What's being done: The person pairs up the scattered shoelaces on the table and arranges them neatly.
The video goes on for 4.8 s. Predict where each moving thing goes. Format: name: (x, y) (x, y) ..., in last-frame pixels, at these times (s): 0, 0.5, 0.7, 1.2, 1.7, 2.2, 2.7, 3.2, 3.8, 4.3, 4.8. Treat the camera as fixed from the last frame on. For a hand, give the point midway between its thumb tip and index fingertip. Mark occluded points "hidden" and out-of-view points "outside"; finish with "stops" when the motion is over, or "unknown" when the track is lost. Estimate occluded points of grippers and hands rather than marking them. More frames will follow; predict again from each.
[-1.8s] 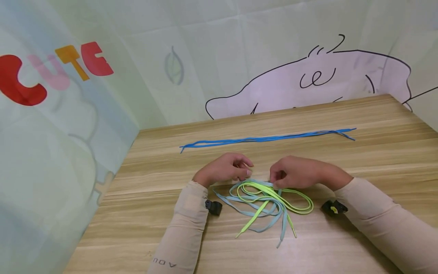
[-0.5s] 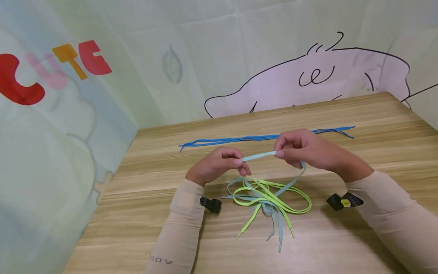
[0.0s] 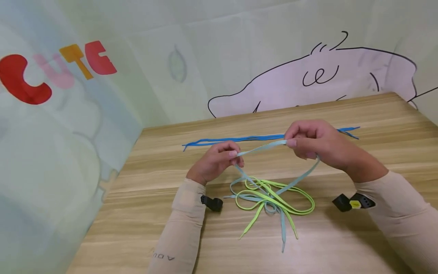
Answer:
light blue shoelace: (263, 148) (261, 139) (259, 135) (259, 127) (259, 127) (258, 128) (258, 128) (258, 130) stops
left hand: (229, 155) (214, 144) (208, 141) (201, 138) (199, 136) (199, 135) (197, 135) (196, 135) (194, 135) stops
right hand: (281, 145) (287, 130) (288, 128) (289, 122) (292, 120) (293, 121) (293, 122) (294, 124) (299, 125) (304, 124) (307, 125)

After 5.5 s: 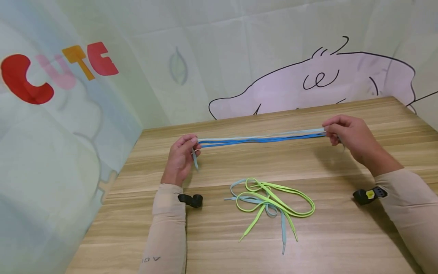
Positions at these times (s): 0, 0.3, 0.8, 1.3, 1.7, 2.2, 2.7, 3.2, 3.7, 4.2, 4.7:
light blue shoelace: (261, 136) (262, 141) (263, 143) (264, 145) (265, 149) (265, 148) (265, 155) (266, 153) (266, 153) (266, 151) (267, 154)
left hand: (190, 138) (191, 141) (191, 144) (190, 145) (189, 146) (188, 148) (186, 148) (182, 147) (180, 147) (176, 147) (172, 149)
right hand: (314, 127) (316, 132) (318, 133) (320, 135) (323, 138) (324, 140) (326, 139) (330, 139) (333, 137) (337, 137) (341, 136)

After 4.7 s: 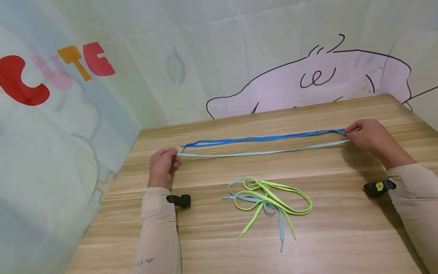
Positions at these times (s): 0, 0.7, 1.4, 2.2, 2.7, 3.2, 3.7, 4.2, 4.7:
light blue shoelace: (259, 201) (259, 201) (259, 201) (259, 201) (259, 201) (259, 201) (259, 201) (259, 200) (250, 167)
left hand: (169, 149) (168, 151) (173, 144) (211, 152) (222, 165) (228, 178) (228, 182) (229, 182) (237, 168)
right hand: (338, 134) (343, 134) (329, 133) (300, 141) (296, 143) (295, 143) (296, 144) (296, 145) (292, 147)

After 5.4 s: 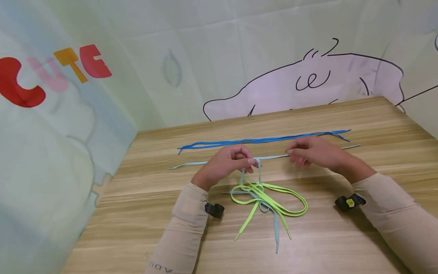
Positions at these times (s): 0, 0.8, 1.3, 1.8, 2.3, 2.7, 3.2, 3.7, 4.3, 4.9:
light blue shoelace: (256, 160) (264, 163) (268, 169) (269, 168) (261, 161) (258, 154) (258, 149) (259, 142) stops
left hand: (244, 161) (252, 164) (255, 168) (252, 165) (244, 161) (234, 153) (220, 146) (220, 142) (209, 137) (199, 135)
right hand: (279, 152) (263, 163) (259, 175) (262, 173) (263, 163) (268, 160) (273, 155) (277, 149) (282, 148) (290, 146)

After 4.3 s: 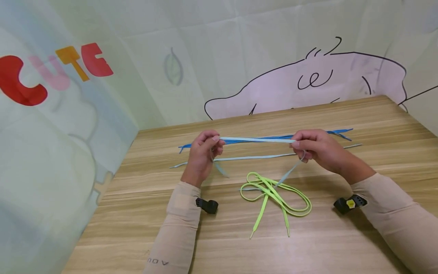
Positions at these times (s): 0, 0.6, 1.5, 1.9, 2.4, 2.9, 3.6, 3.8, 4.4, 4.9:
light blue shoelace: (260, 140) (259, 140) (254, 139) (255, 136) (255, 134) (255, 134) (255, 133) (255, 133) (253, 135) (254, 140)
left hand: (211, 136) (201, 134) (187, 138) (189, 135) (190, 132) (189, 134) (186, 136) (182, 135) (173, 135) (175, 138)
right hand: (284, 147) (292, 146) (296, 137) (298, 135) (296, 134) (298, 135) (305, 134) (306, 133) (307, 130) (311, 132)

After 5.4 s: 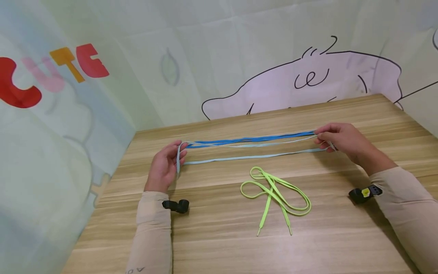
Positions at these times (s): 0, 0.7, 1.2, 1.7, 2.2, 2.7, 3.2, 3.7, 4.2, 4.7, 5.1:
light blue shoelace: (251, 145) (252, 145) (253, 151) (253, 152) (254, 158) stops
left hand: (172, 143) (171, 146) (170, 148) (172, 156) (170, 162) (179, 155) (202, 157) (220, 165) (240, 174) (246, 183) (241, 190)
right hand: (306, 134) (311, 138) (311, 141) (315, 147) (320, 149) (321, 146) (318, 145) (306, 149) (290, 159) (281, 172) (282, 183)

